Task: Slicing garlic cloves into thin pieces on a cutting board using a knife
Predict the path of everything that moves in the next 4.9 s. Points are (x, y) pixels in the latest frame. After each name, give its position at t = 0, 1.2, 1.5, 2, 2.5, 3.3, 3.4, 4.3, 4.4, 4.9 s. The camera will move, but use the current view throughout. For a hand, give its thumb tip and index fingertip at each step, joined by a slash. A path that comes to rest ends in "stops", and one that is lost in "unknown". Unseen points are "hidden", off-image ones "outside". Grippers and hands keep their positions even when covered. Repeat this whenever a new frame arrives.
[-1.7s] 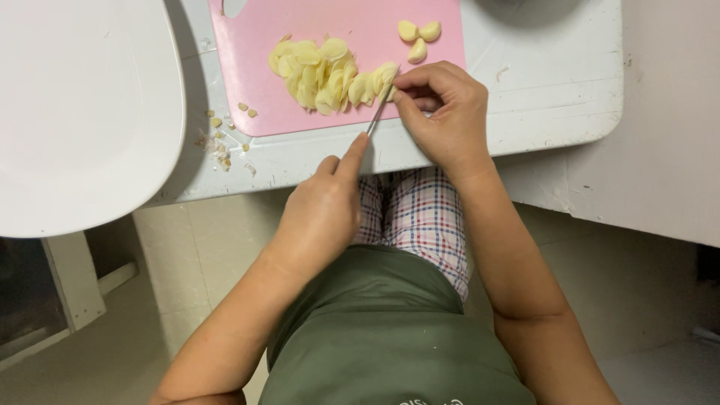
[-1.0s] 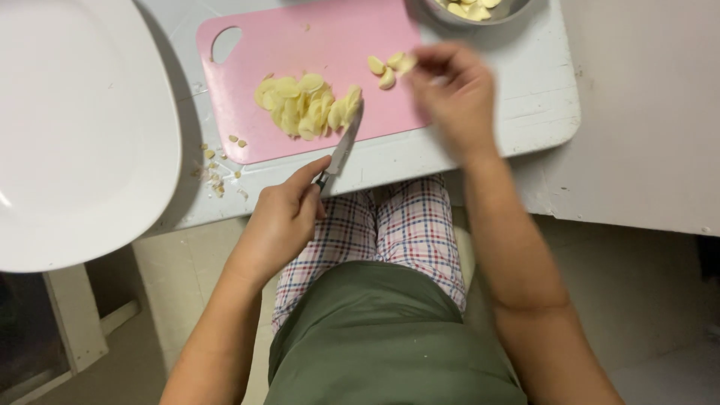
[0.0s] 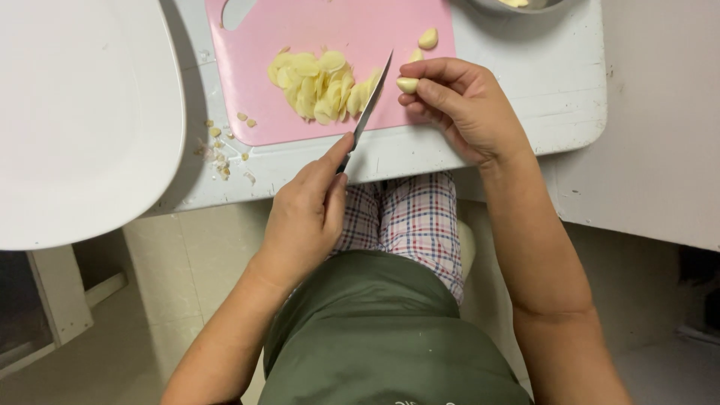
small knife with dark green handle: (361, 124) (372, 132) (372, 133) (371, 134) (374, 133) (376, 128) stops
peeled garlic clove: (407, 84) (391, 99) stops
left hand: (337, 181)/(347, 137) (345, 201)/(356, 151) (344, 201)/(357, 153) (337, 208)/(355, 154) (340, 207)/(357, 152) (344, 204)/(361, 147) (349, 199)/(363, 144) (344, 206)/(360, 148) stops
right hand: (415, 87)/(406, 72) (391, 105)/(398, 97) stops

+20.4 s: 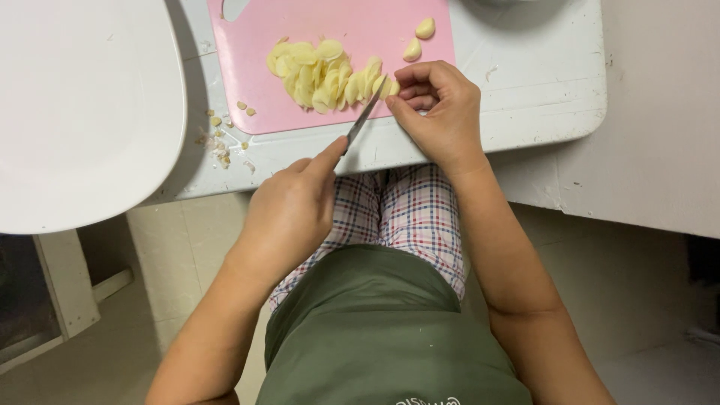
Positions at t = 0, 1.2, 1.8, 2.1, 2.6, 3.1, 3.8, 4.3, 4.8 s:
small knife with dark green handle: (353, 132) (358, 145) (355, 126) (359, 123) (388, 134) (405, 154) (406, 154) (385, 131) (398, 153)
peeled garlic clove: (413, 51) (413, 51) (419, 79) (418, 95) (403, 107) (399, 126) (400, 130) (398, 139) (394, 134)
left hand: (330, 179)/(344, 138) (340, 164)/(357, 136) (339, 163)/(342, 120) (346, 162)/(355, 131) (367, 160)/(379, 138) (383, 171)/(383, 145) (384, 172)/(398, 142) (366, 151)/(383, 120) (376, 173)/(390, 138)
right hand: (391, 97)/(398, 78) (448, 35)/(426, 26) (417, 86)/(430, 45) (426, 94)/(423, 67) (418, 113)/(406, 88) (409, 127)/(395, 100) (411, 131)/(394, 113) (410, 138)/(397, 118) (405, 139)/(392, 115)

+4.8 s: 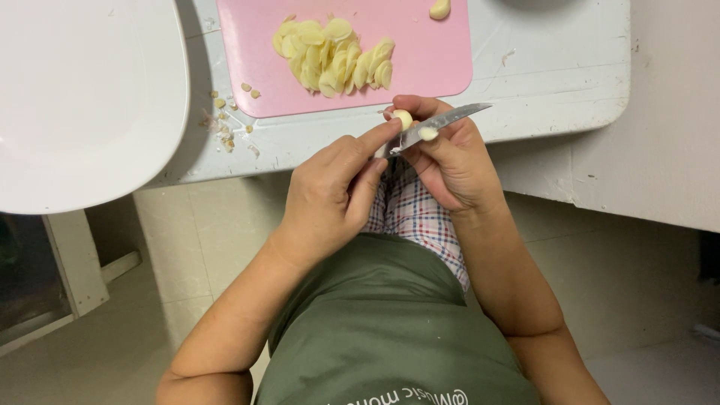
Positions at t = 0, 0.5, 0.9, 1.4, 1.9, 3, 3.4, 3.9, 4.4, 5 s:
small knife with dark green handle: (405, 139) (402, 133) (383, 114) (397, 133) (359, 99) (254, 88) (235, 51) (279, 83) stops
peeled garlic clove: (402, 119) (402, 117) (399, 130) (411, 113) (424, 94) (432, 71) (435, 63) stops
left hand: (382, 159)/(398, 123) (376, 152)/(398, 125) (361, 139)/(379, 104) (369, 153)/(391, 123) (345, 121)/(362, 85) (249, 144)/(230, 82) (267, 125)/(288, 81) (570, 333)/(564, 334) (559, 321)/(529, 294) (467, 152)/(471, 134)
right hand: (414, 125)/(400, 100) (412, 130)/(405, 102) (407, 140)/(405, 98) (402, 145)/(411, 83) (418, 106)/(447, 40) (406, 84)/(400, 67) (289, 231)/(294, 239) (289, 230)/(293, 235) (290, 239)/(290, 233) (324, 243)/(324, 227)

